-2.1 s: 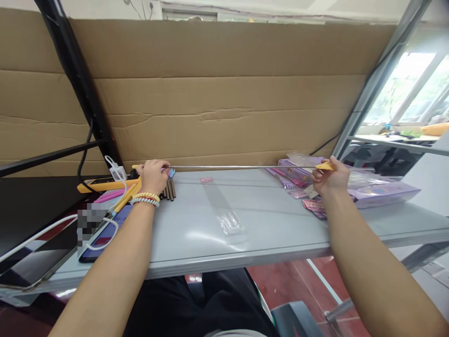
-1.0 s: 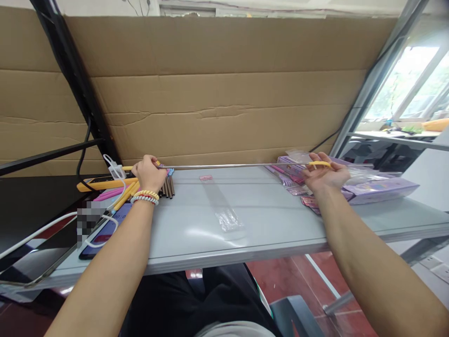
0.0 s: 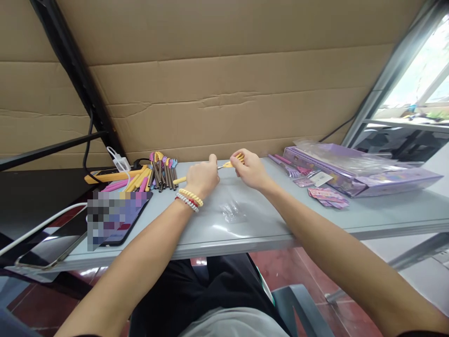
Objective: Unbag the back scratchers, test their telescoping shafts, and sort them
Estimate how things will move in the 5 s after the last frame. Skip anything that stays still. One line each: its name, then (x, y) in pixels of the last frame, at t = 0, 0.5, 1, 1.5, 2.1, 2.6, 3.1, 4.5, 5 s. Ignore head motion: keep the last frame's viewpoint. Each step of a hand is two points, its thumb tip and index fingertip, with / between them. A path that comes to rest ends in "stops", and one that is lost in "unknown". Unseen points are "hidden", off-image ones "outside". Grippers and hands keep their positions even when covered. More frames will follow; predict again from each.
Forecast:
telescoping back scratcher with yellow claw: (223, 166) (253, 150) (242, 151) (247, 154) (257, 151) (258, 149) (247, 149) (255, 145) (261, 133)
yellow handle grip: (193, 176) (228, 168) (225, 175) (222, 173) (228, 173) (228, 174) (225, 169) (221, 172) (226, 165)
left hand: (215, 171)/(215, 165) (231, 169)/(227, 168) (235, 184)/(232, 177) (236, 182)/(225, 175) (237, 179)/(229, 179) (246, 183)/(223, 182) (242, 187)/(233, 169) (232, 178)/(218, 180) (226, 168)/(225, 174)
right hand: (231, 159)/(234, 162) (238, 143)/(241, 152) (225, 151)/(242, 158) (225, 153)/(244, 160) (233, 150)/(253, 159) (233, 150)/(255, 157) (225, 154)/(244, 156) (265, 126)/(263, 137) (263, 128)/(251, 139)

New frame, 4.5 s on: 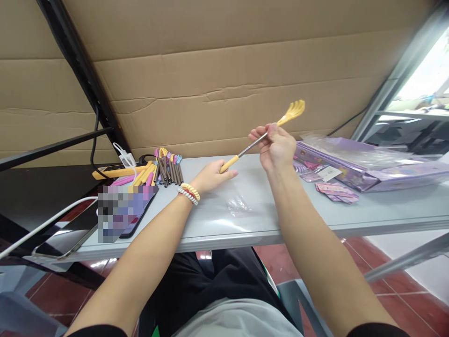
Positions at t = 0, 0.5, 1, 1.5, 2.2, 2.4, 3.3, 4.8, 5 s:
telescoping back scratcher with yellow claw: (261, 138) (267, 125) (270, 136) (266, 120) (289, 130) (301, 124) (289, 131) (311, 124) (309, 125)
yellow handle grip: (226, 166) (230, 160) (235, 168) (232, 164) (235, 167) (237, 165) (237, 168) (233, 169) (231, 175)
left hand: (237, 172)/(223, 174) (231, 162)/(230, 168) (245, 185)/(237, 177) (246, 174)/(235, 171) (246, 173)/(235, 167) (246, 170)/(237, 168) (243, 173)/(236, 165) (255, 177)/(226, 174) (246, 178)/(223, 181)
right hand: (271, 118)/(269, 129) (269, 120)/(256, 132) (260, 129)/(260, 144) (239, 144)/(249, 145) (241, 144)/(261, 150) (245, 141)/(267, 147) (244, 147)/(263, 151) (254, 143)/(278, 149) (256, 146)/(278, 149)

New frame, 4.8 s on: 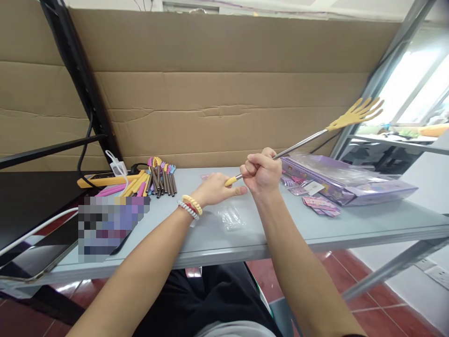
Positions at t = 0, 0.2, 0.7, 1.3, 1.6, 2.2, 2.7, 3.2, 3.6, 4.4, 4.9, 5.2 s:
telescoping back scratcher with yellow claw: (298, 145) (297, 146) (270, 152) (283, 156) (306, 144) (266, 166) (262, 169) (262, 168) stops
yellow handle grip: (229, 183) (227, 188) (221, 183) (227, 183) (232, 180) (156, 159) hidden hidden hidden hidden hidden hidden
left hand: (249, 191)/(222, 187) (242, 192)/(219, 194) (231, 182)/(224, 191) (239, 186)/(223, 191) (243, 183)/(224, 192) (159, 164)/(157, 163) (150, 171)/(146, 170) (143, 184)/(137, 181) (144, 194)/(142, 190) (147, 173)/(143, 177) (143, 180)/(139, 181) (141, 195)/(130, 202)
right hand: (249, 159)/(270, 165) (251, 163)/(270, 166) (239, 163)/(245, 166) (244, 157)/(255, 173) (285, 136)/(289, 158) (259, 152)/(261, 169) (254, 160)/(262, 173) (251, 165)/(260, 174) (251, 164)/(259, 175) (250, 165)/(255, 178) stops

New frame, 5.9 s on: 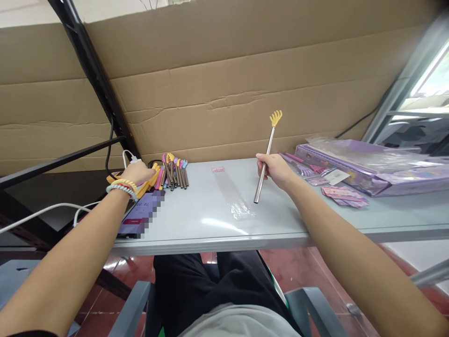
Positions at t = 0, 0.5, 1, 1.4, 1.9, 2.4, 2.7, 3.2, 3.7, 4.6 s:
telescoping back scratcher with yellow claw: (267, 157) (266, 158) (265, 158) (265, 158) (264, 160) (264, 160) (265, 154) (264, 160) (252, 173) (240, 181)
left hand: (154, 172)/(146, 176) (159, 167)/(152, 172) (162, 187)/(152, 194) (162, 178)/(148, 190) (156, 169)/(150, 173) (157, 167)/(152, 169) (178, 151)/(178, 153) (228, 175)/(227, 177) (221, 171)/(208, 184) (236, 180)/(225, 185)
right hand: (253, 156)/(261, 169) (253, 156)/(261, 169) (253, 157)/(261, 170) (253, 157)/(261, 169) (252, 158)/(261, 170) (252, 156)/(259, 170) (254, 151)/(259, 167) (277, 141)/(269, 151) (292, 136)/(272, 152) (240, 184)/(253, 186)

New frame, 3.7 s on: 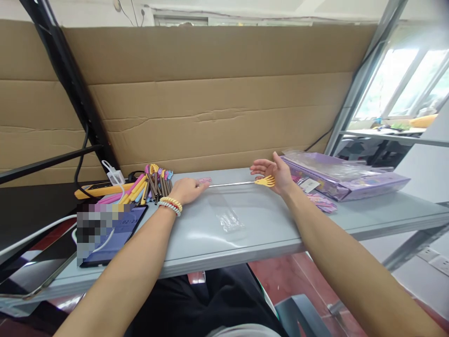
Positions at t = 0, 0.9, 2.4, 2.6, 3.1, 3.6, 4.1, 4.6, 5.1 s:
telescoping back scratcher with yellow claw: (240, 183) (228, 194) (232, 188) (227, 184) (228, 185) (190, 172) (167, 181) (169, 184) (177, 186)
left hand: (210, 183)/(196, 196) (225, 191)/(214, 196) (218, 189)/(214, 193) (208, 188)/(210, 189) (212, 195)/(212, 196) (189, 179)/(186, 178) (183, 192)/(178, 190) (188, 191)/(181, 188) (219, 201)/(214, 192)
right hand: (274, 150)/(257, 163) (230, 195)/(242, 196) (238, 190)/(242, 190) (240, 184)/(242, 181) (244, 180)/(245, 174) (240, 190)/(241, 186) (239, 195)/(240, 192) stops

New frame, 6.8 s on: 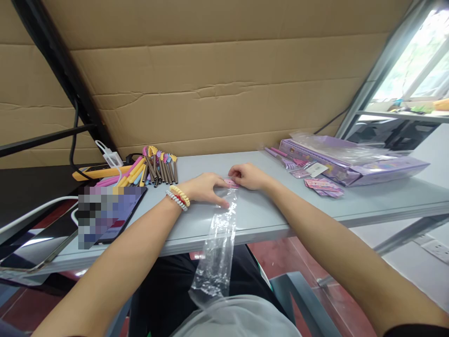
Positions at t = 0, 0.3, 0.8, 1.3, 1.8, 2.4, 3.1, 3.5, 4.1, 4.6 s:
long clear plastic bag: (217, 243) (208, 249) (230, 242) (240, 244) (223, 244) (196, 241) (195, 241) (193, 249) (195, 241) (199, 239)
small pink label card: (230, 183) (228, 185) (225, 180) (230, 179) (225, 179) (257, 144) (318, 179) (320, 185) stops
left hand: (230, 205)/(231, 190) (224, 185)/(219, 176) (220, 182)/(226, 173) (225, 183)/(228, 162) (225, 183)/(215, 190) (212, 183)/(215, 179) (212, 184)/(215, 180) (222, 182)/(219, 183) (217, 172)/(212, 179) (216, 170)/(213, 175)
right hand: (236, 180)/(230, 178) (232, 176)/(233, 174) (230, 179)/(228, 180) (233, 174)/(236, 174) (229, 179)/(229, 180) (258, 147)/(260, 146) (324, 180)/(317, 174) (221, 175)/(219, 171) (218, 173)/(217, 171) (217, 171)/(218, 174)

